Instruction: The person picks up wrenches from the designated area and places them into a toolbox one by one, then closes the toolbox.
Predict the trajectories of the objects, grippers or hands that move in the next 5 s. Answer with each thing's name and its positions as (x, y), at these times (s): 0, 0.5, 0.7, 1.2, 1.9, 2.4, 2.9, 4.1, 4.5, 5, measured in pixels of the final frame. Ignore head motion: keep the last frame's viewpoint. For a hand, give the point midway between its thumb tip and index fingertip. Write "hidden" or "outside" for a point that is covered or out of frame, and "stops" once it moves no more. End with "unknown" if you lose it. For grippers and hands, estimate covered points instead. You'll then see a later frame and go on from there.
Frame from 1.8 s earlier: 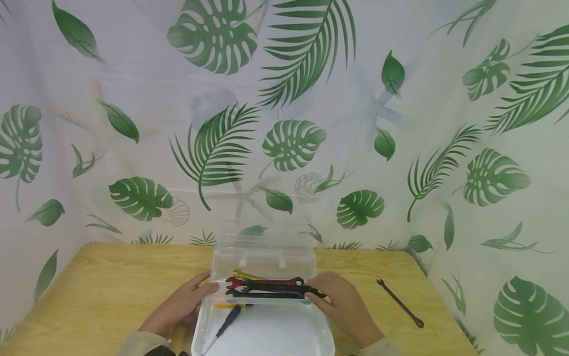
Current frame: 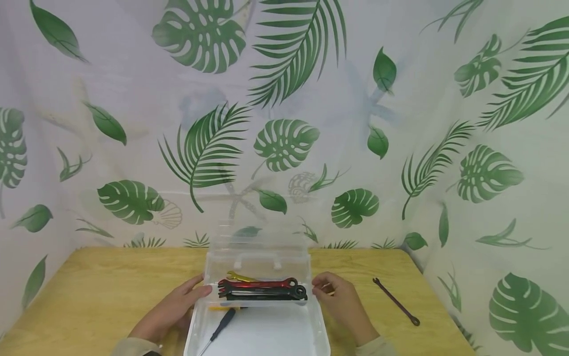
slim purple wrench: (396, 301) (396, 301) (396, 301) (396, 301) (394, 301) (394, 301) (386, 302) (358, 287) (354, 288) (352, 291)
right hand: (319, 278) (317, 276) (317, 276) (317, 277) (371, 285) (404, 309) (398, 305) (367, 286) (362, 288) (361, 291)

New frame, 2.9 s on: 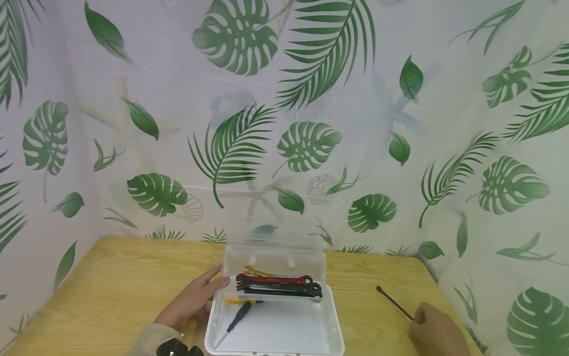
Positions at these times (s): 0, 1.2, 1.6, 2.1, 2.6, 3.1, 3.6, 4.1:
slim purple wrench: (400, 308) (373, 291) (368, 292) (367, 295) (367, 295) (361, 295) (355, 290) (355, 276)
right hand: (412, 312) (380, 290) (375, 293) (374, 295) (373, 296) (370, 295) (366, 292) (366, 279)

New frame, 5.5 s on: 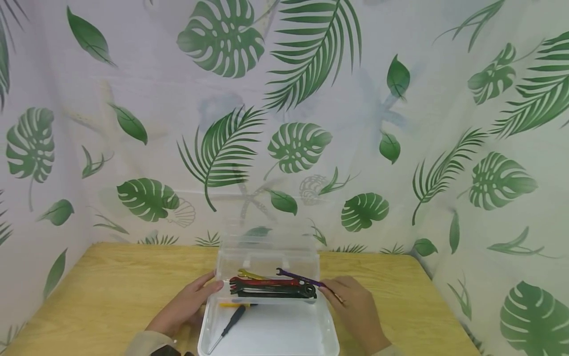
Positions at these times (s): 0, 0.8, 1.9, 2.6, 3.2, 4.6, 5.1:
slim purple wrench: (308, 280) (278, 277) (279, 283) stops
left hand: (235, 267) (234, 267) (235, 267) (236, 267) (225, 264) (234, 264) (229, 254)
right hand: (326, 278) (297, 268) (327, 277) (328, 278) (323, 267) (321, 265) (325, 258)

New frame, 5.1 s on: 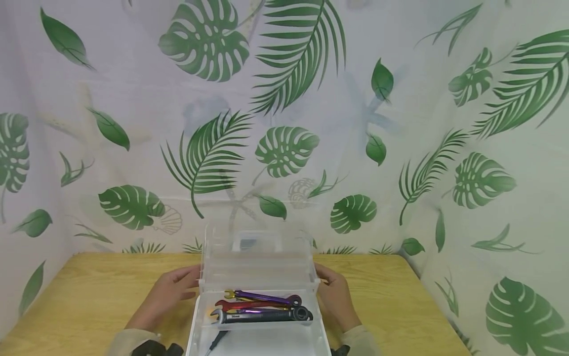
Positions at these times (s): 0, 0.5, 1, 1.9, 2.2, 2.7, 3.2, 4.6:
white toolbox with clear lid: (259, 303) (258, 300) (256, 288) (261, 274) (260, 274) (261, 273) (261, 273) hidden
left hand: (218, 260) (213, 252) (221, 256) (227, 262) (227, 262) (244, 266) (247, 271) unknown

